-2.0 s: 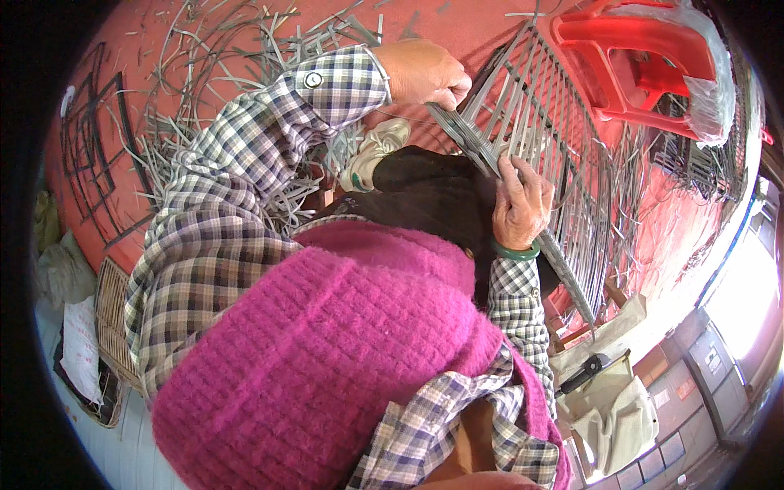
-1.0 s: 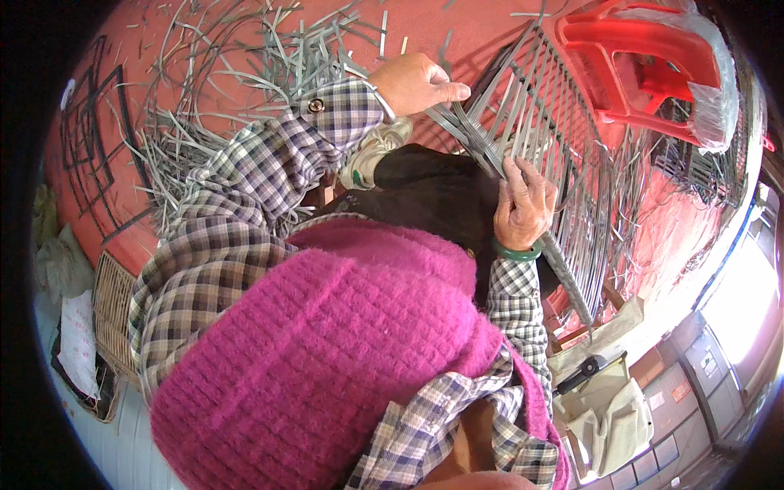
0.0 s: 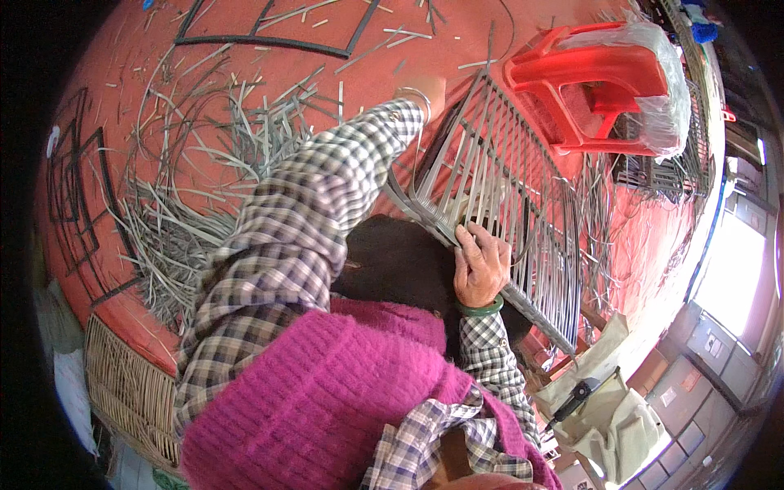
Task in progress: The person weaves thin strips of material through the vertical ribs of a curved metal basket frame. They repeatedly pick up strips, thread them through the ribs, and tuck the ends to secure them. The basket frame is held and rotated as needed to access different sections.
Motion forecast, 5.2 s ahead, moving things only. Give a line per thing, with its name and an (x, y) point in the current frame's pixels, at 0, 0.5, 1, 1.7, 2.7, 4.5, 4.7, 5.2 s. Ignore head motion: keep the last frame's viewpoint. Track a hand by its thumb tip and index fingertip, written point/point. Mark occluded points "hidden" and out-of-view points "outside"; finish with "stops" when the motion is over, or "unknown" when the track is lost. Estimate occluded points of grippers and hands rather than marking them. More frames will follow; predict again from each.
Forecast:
curved metal basket frame with grey ribs: (505, 198) (504, 193) (494, 208) (507, 207) (510, 219) (536, 248) (546, 238) (537, 238)
thin grey weaving strip: (419, 141) (445, 107) (395, 168) (367, 143) (386, 160) (514, 262) (522, 170) (529, 159)
left hand: (441, 88)/(439, 84) (438, 109)/(434, 110) (392, 94)/(404, 114) (338, 61)/(346, 74) (435, 96)/(429, 87) (456, 233)/(463, 223) (457, 225)/(451, 213) (460, 211)/(456, 200)
right hand: (458, 248)/(460, 229) (452, 249)/(457, 224) (411, 206)/(414, 180) (413, 211)/(416, 182) (426, 215)/(431, 185) (501, 257)/(497, 246) (481, 191)/(480, 187) (523, 200)/(517, 185)

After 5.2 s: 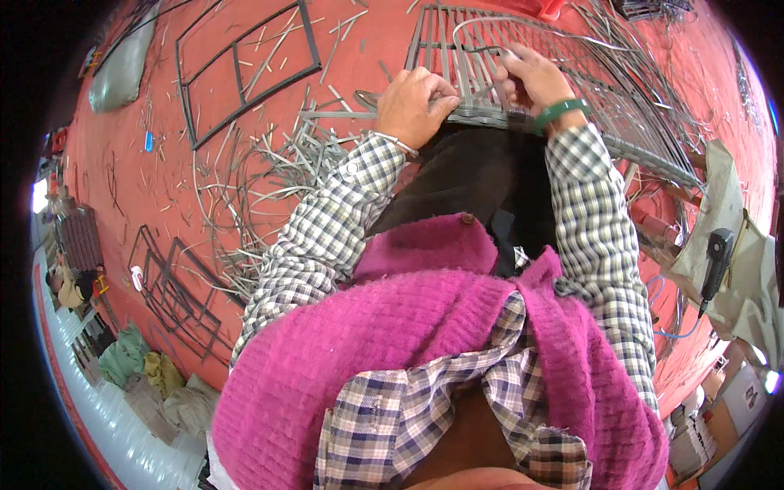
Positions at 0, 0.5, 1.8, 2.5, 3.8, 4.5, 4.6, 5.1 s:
curved metal basket frame with grey ribs: (539, 80) (530, 70) (540, 74) (539, 65) (526, 78) (519, 78) (527, 82) (509, 87)
thin grey weaving strip: (480, 27) (548, 8) (525, 103) (476, 49) (620, 171) (569, 177) (558, 163) (524, 142)
left hand: (453, 101)/(446, 95) (482, 108)/(479, 100) (485, 108)/(476, 97) (500, 88)/(486, 86) (461, 111)/(469, 79) (465, 109)/(463, 97) (486, 118)/(487, 103) (434, 77)/(432, 65)
right hand: (504, 59)/(495, 55) (556, 56)/(539, 54) (539, 120)/(527, 109) (502, 84)/(507, 76) (752, 271)/(754, 264) (682, 248)/(679, 233) (607, 195)/(591, 181) (567, 149)/(564, 139)

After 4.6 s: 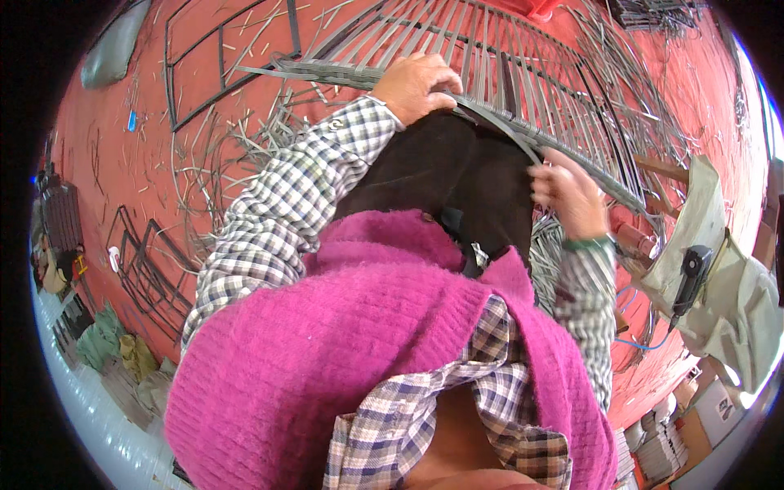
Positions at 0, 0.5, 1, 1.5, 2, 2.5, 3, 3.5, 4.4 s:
curved metal basket frame with grey ribs: (490, 64) (470, 69) (468, 59) (522, 21) (537, 9) (530, 11) (520, 38) (486, 99) (473, 73)
thin grey weaving strip: (521, 145) (486, 123) (479, 112) (544, 8) outside outside (537, 27) (476, 139) (546, 89)
left hand: (447, 98)/(449, 84) (397, 59)/(396, 48) (432, 102)/(446, 75) outside outside outside (493, 34)/outside (444, 143)/(445, 106) (472, 111)/(455, 104)
right hand: (570, 178)/(556, 164) (530, 131)/(527, 120) (505, 134)/(504, 102) (572, 50)/(568, 7) (577, 35)/outside (567, 29)/outside (554, 64)/(559, 22) (489, 166)/(495, 127) (590, 77)/(597, 74)

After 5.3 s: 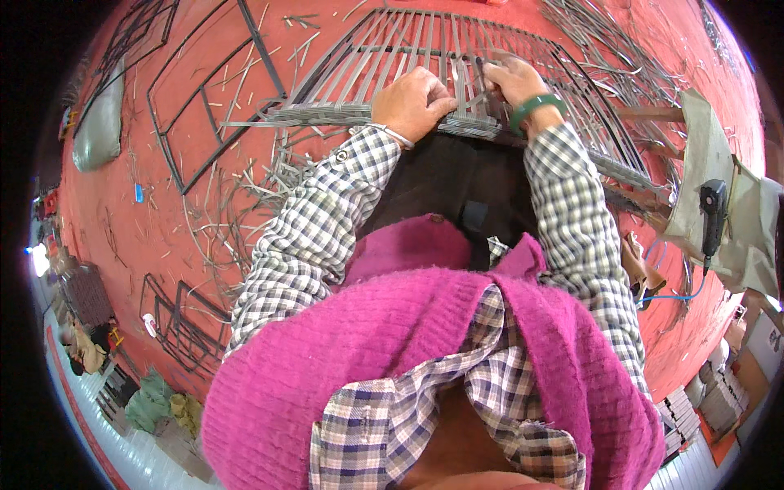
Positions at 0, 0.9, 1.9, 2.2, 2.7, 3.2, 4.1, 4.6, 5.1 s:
curved metal basket frame with grey ribs: (447, 71) (466, 72) (461, 72) (464, 72) (475, 70) (480, 69) (490, 68) (489, 61) (496, 68)
thin grey weaving strip: (496, 59) (636, 143) (525, 45) (515, 41) (536, 65) (498, 55) (578, 97) (522, 30) (550, 128)
left hand: (453, 104)/(438, 103) (485, 119)/(469, 114) (487, 113)/(479, 110) (488, 112)/(476, 108) (515, 124)/(514, 116) (515, 112)/(497, 110) (532, 134)/(529, 122) (525, 116)/(518, 108) (511, 132)/(527, 99)
right hand: (482, 66)/(490, 53) (702, 185)/(705, 169) (490, 88)/(506, 90) (517, 84)/(514, 96) (545, 90)/(538, 97) (508, 100)/(507, 92) (589, 124)/(574, 112) (526, 99)/(527, 90) (583, 152)/(570, 139)

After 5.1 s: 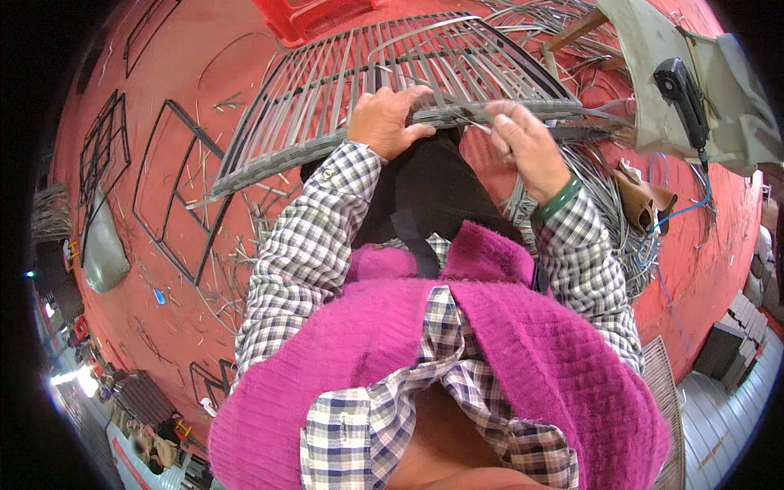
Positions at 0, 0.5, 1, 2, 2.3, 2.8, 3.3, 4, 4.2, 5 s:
curved metal basket frame with grey ribs: (386, 80) (357, 92) (368, 93) (371, 95) (372, 95) (379, 88) (380, 94) (390, 93) (389, 91) (395, 86)
thin grey weaving strip: (453, 110) (549, 132) (481, 129) (475, 108) (508, 110) (456, 73) (444, 29) (531, 86) (518, 48) (454, 72)
left hand: (428, 129)/(427, 92) (424, 140)/(427, 117) (442, 131)/(430, 127) (445, 135)/(433, 127) (451, 140)/(443, 131) (478, 126)/(462, 124) (478, 118)/(468, 114) (481, 136)/(483, 113) (503, 124)/(502, 111) (510, 122)/(500, 116)
right hand: (494, 116)/(480, 109) (739, 161)/(736, 158) (517, 144)/(502, 139) (502, 145)/(493, 148) (525, 137)/(515, 140) (472, 94)/(475, 98) (479, 113)/(480, 100) (544, 112)/(533, 124) (529, 76)/(518, 82) (501, 103)/(494, 84)

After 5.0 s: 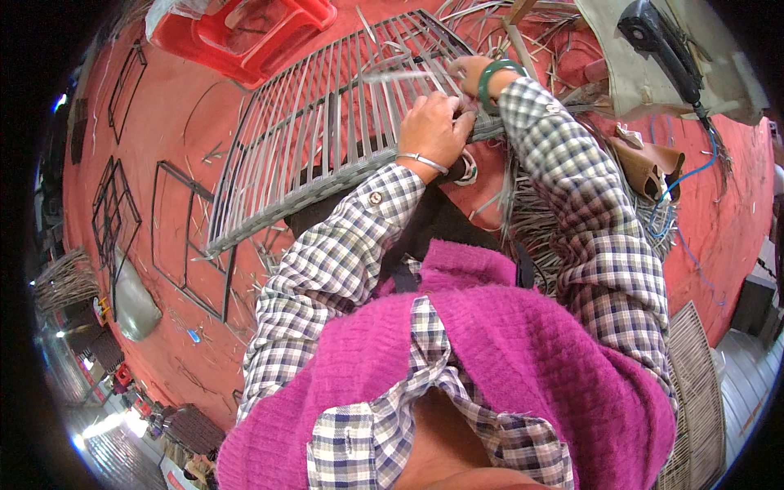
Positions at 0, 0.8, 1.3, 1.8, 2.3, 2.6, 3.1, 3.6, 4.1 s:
curved metal basket frame with grey ribs: (343, 113) (354, 114) (345, 111) (341, 115) (341, 117) (355, 114) (347, 122) (340, 134) (296, 144)
thin grey weaving strip: (410, 75) (545, 54) (496, 54) (497, 59) (510, 68) (540, 83) (557, 116) (577, 110) outside
left hand: (469, 117)/(459, 113) (501, 112)/(488, 111) (505, 101)/(489, 105) (514, 103)/(497, 103) (522, 104)/(505, 103) (527, 115)/(517, 107) (498, 131)/(490, 107) (327, 193)/(305, 172) (277, 158)/(239, 138)
right hand: (466, 94)/(456, 76) (678, 18)/(663, 18) (489, 89)/(490, 82) (500, 77)/(508, 64) (512, 72)/(517, 68) (532, 51)/(530, 58) (613, 91)/(606, 87) (669, 193)/(672, 194) (354, 101)/(330, 55)

